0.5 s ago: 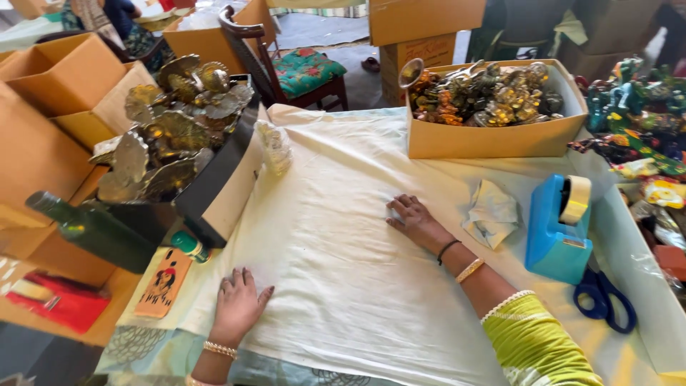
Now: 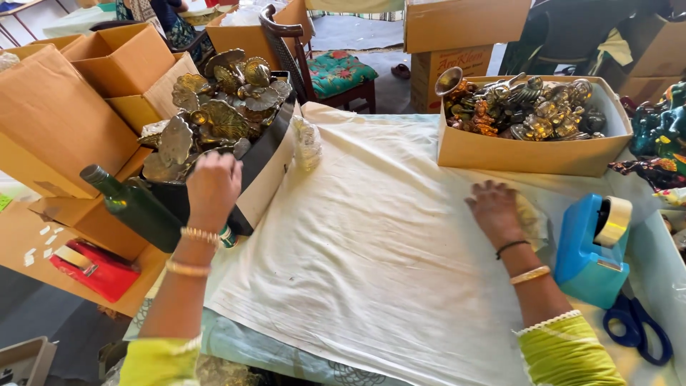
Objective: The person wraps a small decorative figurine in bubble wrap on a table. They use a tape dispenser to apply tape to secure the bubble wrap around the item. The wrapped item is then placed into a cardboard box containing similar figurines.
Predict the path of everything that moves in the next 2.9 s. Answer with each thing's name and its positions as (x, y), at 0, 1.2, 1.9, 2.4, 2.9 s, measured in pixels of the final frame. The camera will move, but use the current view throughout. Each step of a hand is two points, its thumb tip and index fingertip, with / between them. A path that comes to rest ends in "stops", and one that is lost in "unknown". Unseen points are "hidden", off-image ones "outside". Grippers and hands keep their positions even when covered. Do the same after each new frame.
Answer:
left hand: (241, 164)/(229, 169) (466, 99)/(465, 81) (463, 85)/(442, 65) (466, 85)/(458, 63) (466, 82)/(461, 67)
right hand: (464, 200)/(475, 196) (490, 195)/(498, 189) stops

